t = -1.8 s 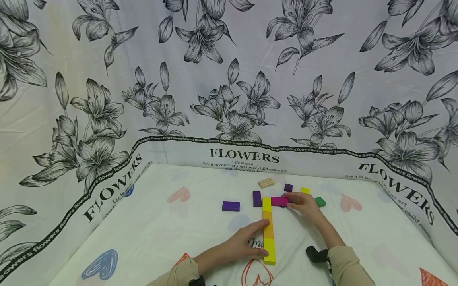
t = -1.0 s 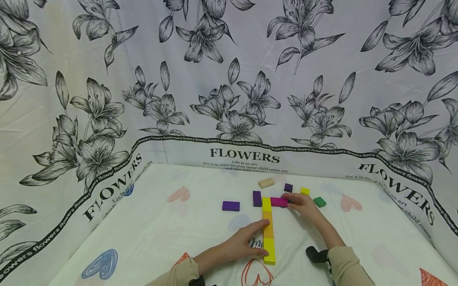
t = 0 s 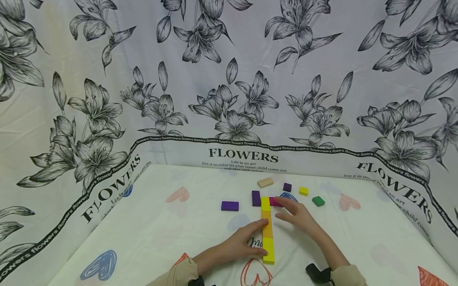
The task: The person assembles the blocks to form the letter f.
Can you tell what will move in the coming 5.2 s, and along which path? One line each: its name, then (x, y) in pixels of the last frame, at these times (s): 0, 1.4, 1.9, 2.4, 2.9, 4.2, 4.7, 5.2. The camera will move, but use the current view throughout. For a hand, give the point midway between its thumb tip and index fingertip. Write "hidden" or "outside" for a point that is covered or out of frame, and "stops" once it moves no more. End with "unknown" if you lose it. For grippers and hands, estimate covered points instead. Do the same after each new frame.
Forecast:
purple rectangular block: (230, 206) (230, 206) (230, 206) (231, 205) (231, 206) (250, 211) (252, 208) (252, 205)
left hand: (265, 237) (235, 196) (232, 198) (228, 200) (223, 203) (241, 212) (244, 209) (243, 206)
right hand: (271, 208) (262, 220) stops

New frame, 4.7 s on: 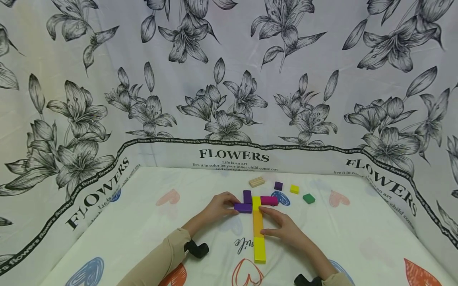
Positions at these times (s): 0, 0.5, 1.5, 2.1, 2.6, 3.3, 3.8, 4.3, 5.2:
purple rectangular block: (243, 208) (243, 205) (243, 199) (242, 196) (243, 198) stops
dark purple rectangular block: (248, 197) (248, 197) (248, 197) (248, 197) (248, 197) (248, 197) (248, 197) (248, 197) (251, 186)
left hand: (235, 210) (234, 207) (235, 200) (234, 198) (235, 199) (235, 200) (236, 200) (238, 193) (240, 185)

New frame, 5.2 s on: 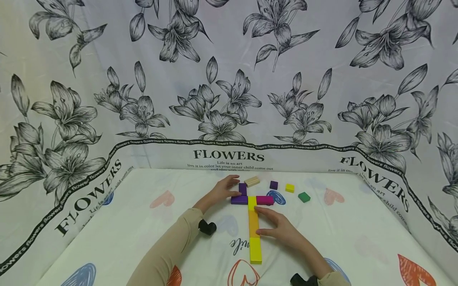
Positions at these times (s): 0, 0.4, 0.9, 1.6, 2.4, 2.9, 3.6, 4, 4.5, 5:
dark purple rectangular block: (243, 189) (243, 188) (242, 186) (250, 185) (252, 186) stops
left hand: (235, 185) (236, 185) (237, 183) (243, 182) (245, 183) (245, 184) (244, 186) stops

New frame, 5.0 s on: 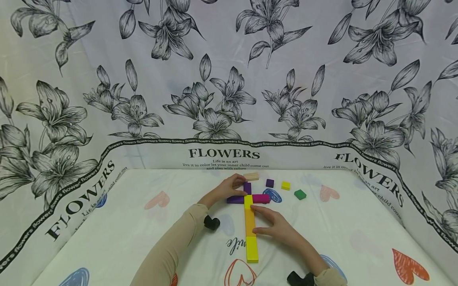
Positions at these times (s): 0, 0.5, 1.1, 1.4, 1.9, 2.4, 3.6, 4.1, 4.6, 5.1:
left hand: (242, 187) (242, 183) (238, 189) (236, 186) (238, 182) (239, 182) (246, 215) (247, 221) stops

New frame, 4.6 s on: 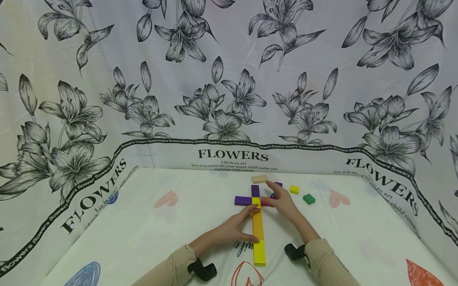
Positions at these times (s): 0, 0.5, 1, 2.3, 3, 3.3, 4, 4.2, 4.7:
right hand: (259, 190) (259, 185) (259, 182) (253, 177) stops

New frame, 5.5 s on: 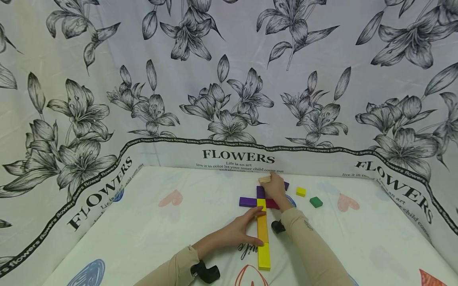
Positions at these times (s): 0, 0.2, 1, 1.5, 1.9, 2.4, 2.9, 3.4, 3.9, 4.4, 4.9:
right hand: (261, 178) (262, 177) (257, 177) (257, 178) (258, 177) (258, 177) (259, 178) (268, 175) (277, 178) (281, 182) (281, 184)

